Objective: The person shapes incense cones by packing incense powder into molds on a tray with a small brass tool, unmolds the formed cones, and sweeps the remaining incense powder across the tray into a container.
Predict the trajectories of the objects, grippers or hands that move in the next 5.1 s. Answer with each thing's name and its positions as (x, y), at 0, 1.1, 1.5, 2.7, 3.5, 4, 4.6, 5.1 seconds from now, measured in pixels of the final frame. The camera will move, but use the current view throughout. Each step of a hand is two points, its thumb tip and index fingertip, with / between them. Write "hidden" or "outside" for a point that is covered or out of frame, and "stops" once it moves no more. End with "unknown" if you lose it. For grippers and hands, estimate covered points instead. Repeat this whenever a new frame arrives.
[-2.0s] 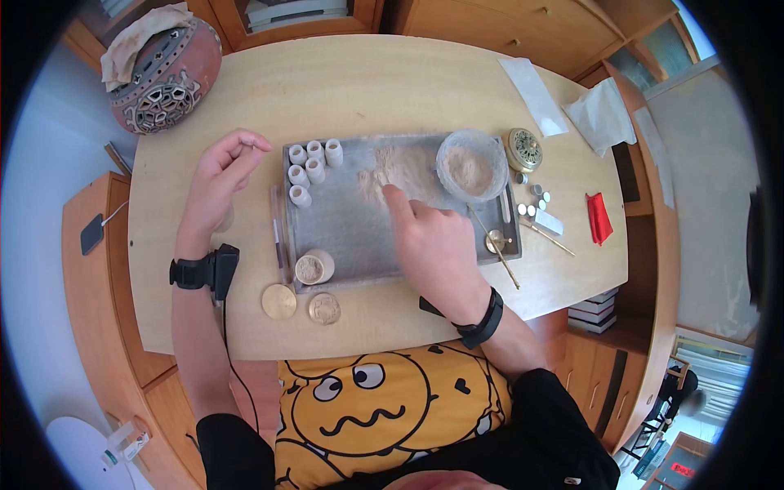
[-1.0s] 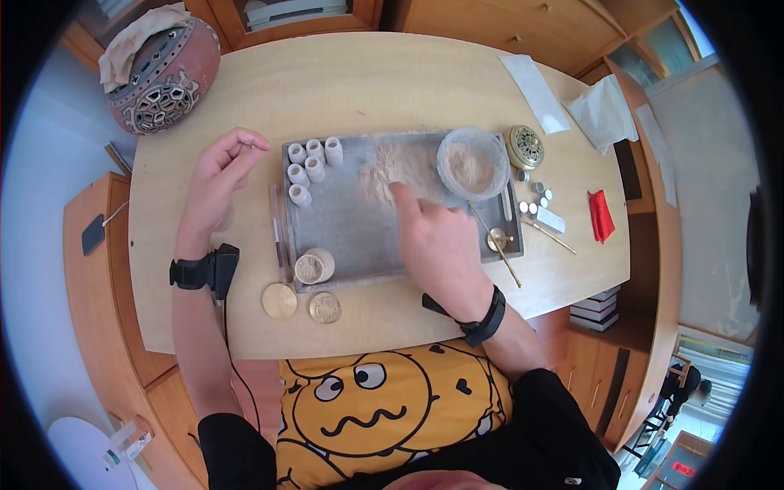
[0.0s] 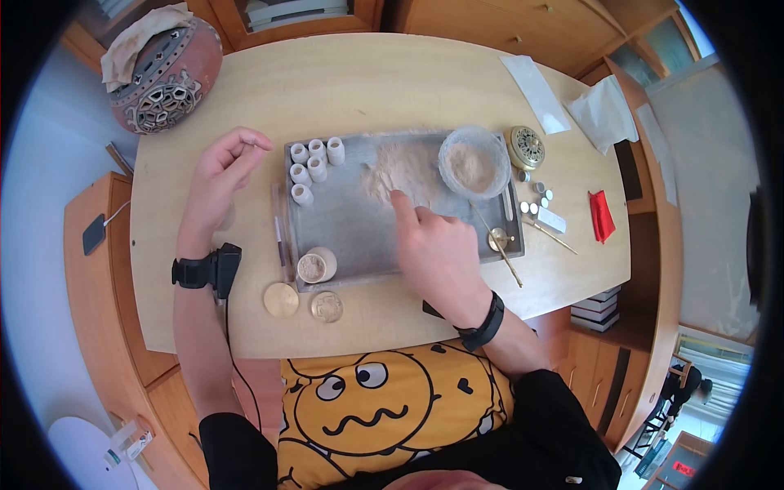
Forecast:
long brass incense spoon: (388, 187) (377, 190) (386, 186) (395, 188) (397, 189) (430, 227) (438, 228) (453, 229)
left hand: (259, 149)/(267, 150) (258, 150)/(267, 148) (259, 149)/(267, 148) (259, 149)/(267, 148) (258, 150)/(267, 148) (245, 151)/(257, 144) (412, 281)/(424, 246) (446, 286)/(455, 263)
right hand: (415, 233)/(403, 199) (403, 237)/(397, 204) (410, 233)/(402, 196) (415, 238)/(410, 201) (419, 237)/(407, 200) (456, 253)/(446, 227) (452, 254)/(462, 219) (450, 278)/(470, 230)

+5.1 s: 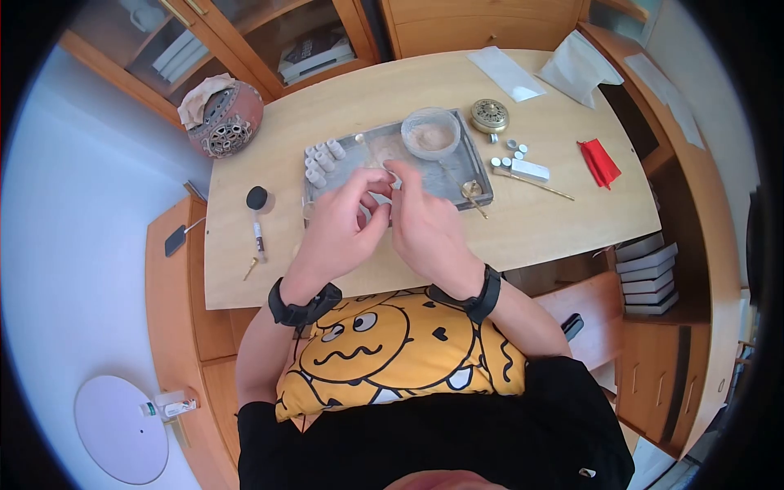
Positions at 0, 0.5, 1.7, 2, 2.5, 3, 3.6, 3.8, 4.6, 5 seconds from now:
long brass incense spoon: (379, 165) (372, 196) (333, 215) (338, 215) (343, 212) (340, 211) (337, 214) stops
slender brass incense spatula: (468, 194) (468, 194) (400, 184) (378, 131) (346, 137) (363, 136) (354, 150) (365, 138) stops
left hand: (384, 210)/(389, 192) (377, 214)/(377, 204) (347, 221)/(347, 215) (351, 222)/(349, 218) (351, 226)/(343, 209) (349, 228)/(342, 206) (343, 237)/(341, 211) stops
right hand: (393, 208)/(393, 165) (445, 235)/(449, 203) (392, 176)/(398, 178) (369, 134)/(378, 143) (337, 137)/(343, 137) (353, 137)/(360, 140) (347, 152)/(350, 151) (354, 145)/(359, 144) stops

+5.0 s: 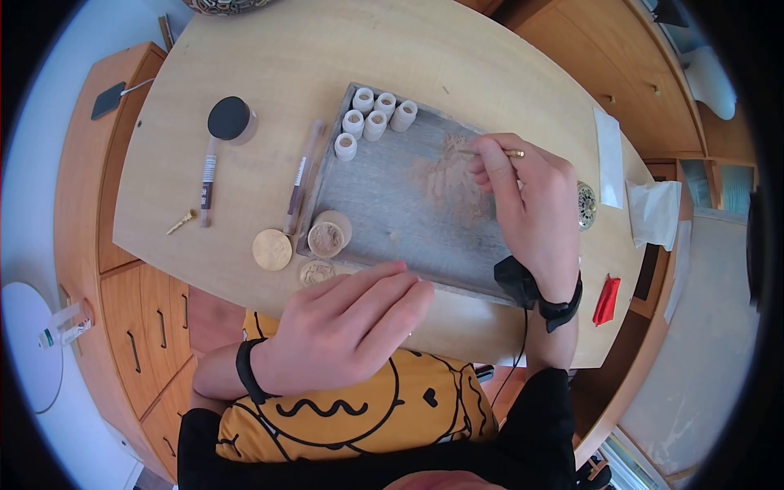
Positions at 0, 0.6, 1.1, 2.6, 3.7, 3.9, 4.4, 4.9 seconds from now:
slender brass incense spatula: (488, 152) (484, 136) (487, 156) (480, 174) (455, 190) (477, 187) (458, 203) (452, 199)
left hand: (394, 304)/(420, 284) (407, 314)/(424, 297) (401, 312)/(421, 296) (404, 315)/(420, 299) stops
right hand: (477, 153)/(477, 153) (483, 138)/(478, 135) (482, 156)/(474, 150) (477, 177)/(474, 172) (454, 197)/(454, 193) (470, 190)/(469, 186) (456, 201)/(450, 194) (452, 203)/(448, 197)

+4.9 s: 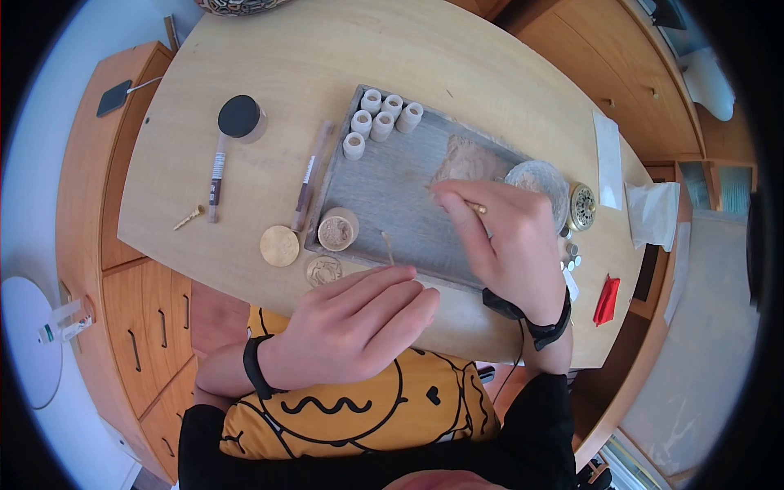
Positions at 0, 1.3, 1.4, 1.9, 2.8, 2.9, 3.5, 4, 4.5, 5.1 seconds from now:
long brass incense spoon: (393, 268) (410, 276) (416, 275) (407, 276) (422, 270) (424, 265) (408, 250) (412, 238) (431, 268) (438, 279)
slender brass incense spatula: (456, 197) (481, 274) (484, 280) (467, 287) (442, 292) (446, 291) (484, 288) (501, 275) (476, 267) (450, 279)
left hand: (411, 312)/(427, 293) (414, 324)/(432, 304) (415, 321)/(435, 302) (391, 307)/(411, 293) (400, 308)/(418, 293) (391, 300)/(415, 284) (383, 279)/(398, 261) (385, 270)/(400, 245) (400, 305)/(423, 289) (420, 328)/(430, 316)
right hand: (456, 200)/(452, 194) (487, 300)/(489, 279) (489, 309)/(493, 289) (504, 307)/(505, 288) (433, 340)/(439, 332) (440, 335)/(443, 322) (495, 319)/(501, 294) (508, 291)/(511, 285) (478, 306)/(478, 282) (445, 320)/(452, 281)

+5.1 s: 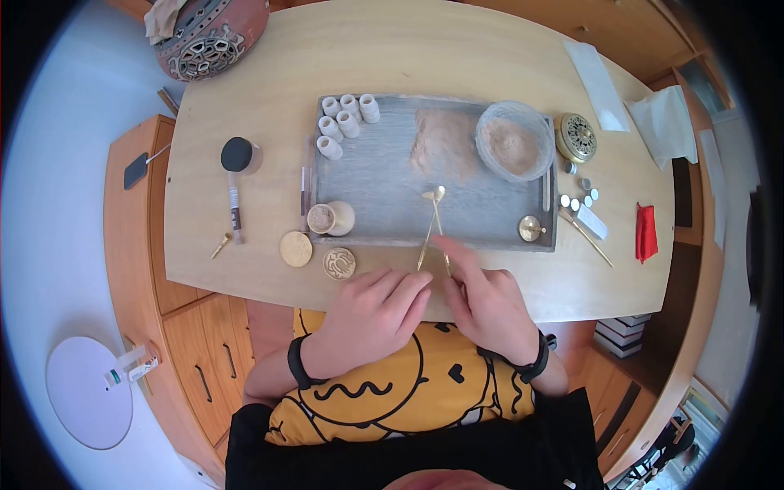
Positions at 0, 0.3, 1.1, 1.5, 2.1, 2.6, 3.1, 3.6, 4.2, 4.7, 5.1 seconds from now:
long brass incense spoon: (426, 243) (430, 244) (429, 240) (433, 246) (411, 242) (390, 206) (331, 139) (349, 101) (362, 112) (378, 115) (382, 115)
slender brass incense spatula: (442, 241) (432, 242) (443, 246) (440, 248) (431, 237) (496, 220) (479, 202) (492, 178) (478, 189) (465, 176) (462, 168)
left hand: (421, 294)/(426, 280) (428, 304)/(428, 288) (426, 312)/(434, 284) (424, 312)/(430, 293) (397, 286)/(412, 273) (354, 260)/(376, 230) (289, 153)/(298, 137) (325, 102)/(329, 96) (344, 115)/(341, 108) (363, 120)/(357, 116) (368, 120)/(358, 116)
right hand: (449, 284)/(442, 242) (444, 289)/(430, 255) (440, 295)/(421, 271) (443, 296)/(418, 276) (443, 285)/(421, 256) (513, 245)/(506, 222) (500, 226)/(497, 211) (511, 194)/(510, 187) (492, 216)/(499, 216) (478, 212)/(482, 205) (476, 205)/(480, 197)

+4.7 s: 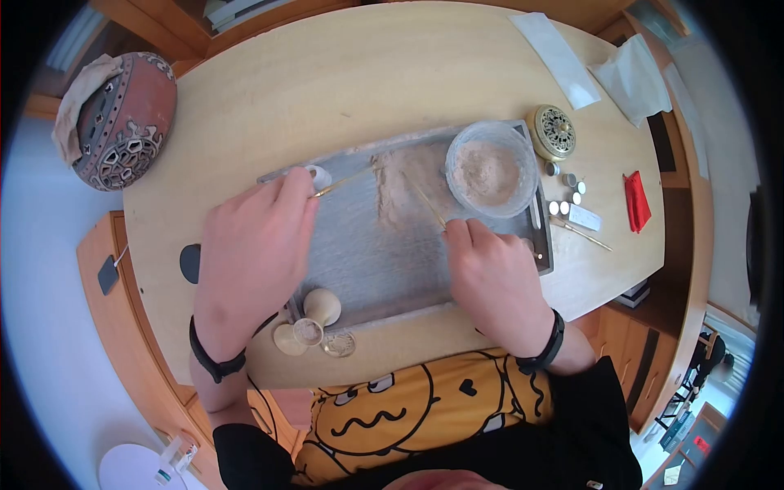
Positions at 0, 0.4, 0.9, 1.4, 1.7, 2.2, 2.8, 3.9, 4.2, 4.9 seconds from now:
long brass incense spoon: (325, 191) (329, 188) (336, 196) (409, 210) (397, 207) (316, 220) (323, 192) (412, 213) (350, 222) (307, 246)
slender brass incense spatula: (440, 219) (434, 210) (484, 224) (528, 230) (522, 231) (457, 243) (432, 213) (523, 230) (490, 267) (445, 284)
left hand: (309, 203)/(301, 202) (315, 199)/(302, 198) (303, 217)/(297, 212) (379, 228)/(368, 223) (366, 225)/(351, 220) (291, 230)/(279, 230) (305, 203)/(293, 199) (380, 229)/(367, 221) (320, 227)/(312, 219) (280, 248)/(269, 245)
right hand: (462, 255)/(464, 249) (458, 247)/(461, 241) (496, 265)/(504, 258) (539, 258)/(545, 258) (537, 262)/(544, 260) (471, 265)/(481, 266) (458, 248)/(461, 242) (536, 265)/(538, 262) (506, 290)/(514, 283) (473, 310)/(472, 296)

